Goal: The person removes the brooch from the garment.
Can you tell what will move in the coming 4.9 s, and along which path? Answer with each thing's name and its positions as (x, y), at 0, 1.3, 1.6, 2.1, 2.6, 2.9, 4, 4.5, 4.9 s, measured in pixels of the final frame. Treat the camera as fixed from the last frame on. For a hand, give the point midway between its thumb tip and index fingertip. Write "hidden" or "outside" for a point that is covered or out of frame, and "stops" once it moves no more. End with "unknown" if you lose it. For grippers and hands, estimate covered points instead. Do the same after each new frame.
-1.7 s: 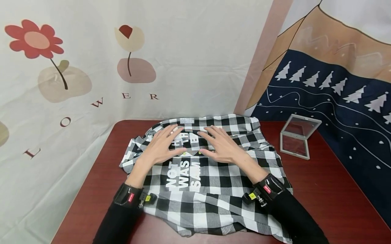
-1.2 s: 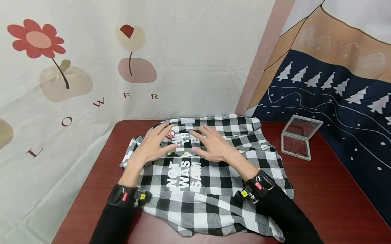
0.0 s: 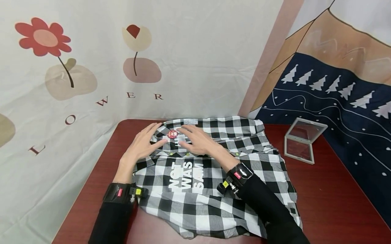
right hand: (179, 136) (170, 136) (170, 136) (171, 136) (170, 134) (172, 132) (173, 131) stops

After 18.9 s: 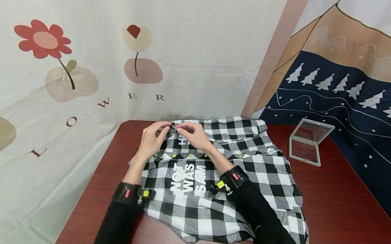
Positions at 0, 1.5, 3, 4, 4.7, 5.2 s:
round red and white brooch: (175, 127) (175, 128) (183, 122) (201, 124) (215, 127) (225, 125)
left hand: (170, 127) (172, 134) (169, 136) (181, 140) (184, 143) (190, 131)
right hand: (177, 129) (174, 131) (183, 124) (202, 127) (217, 131) (226, 128)

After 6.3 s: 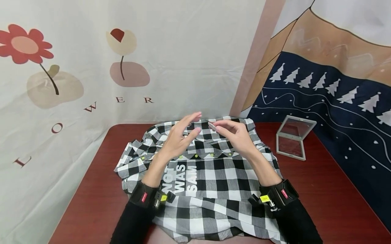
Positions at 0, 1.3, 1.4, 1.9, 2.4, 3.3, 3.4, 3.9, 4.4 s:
left hand: (202, 121) (207, 131) (207, 131) (203, 125) (206, 126) (209, 129) stops

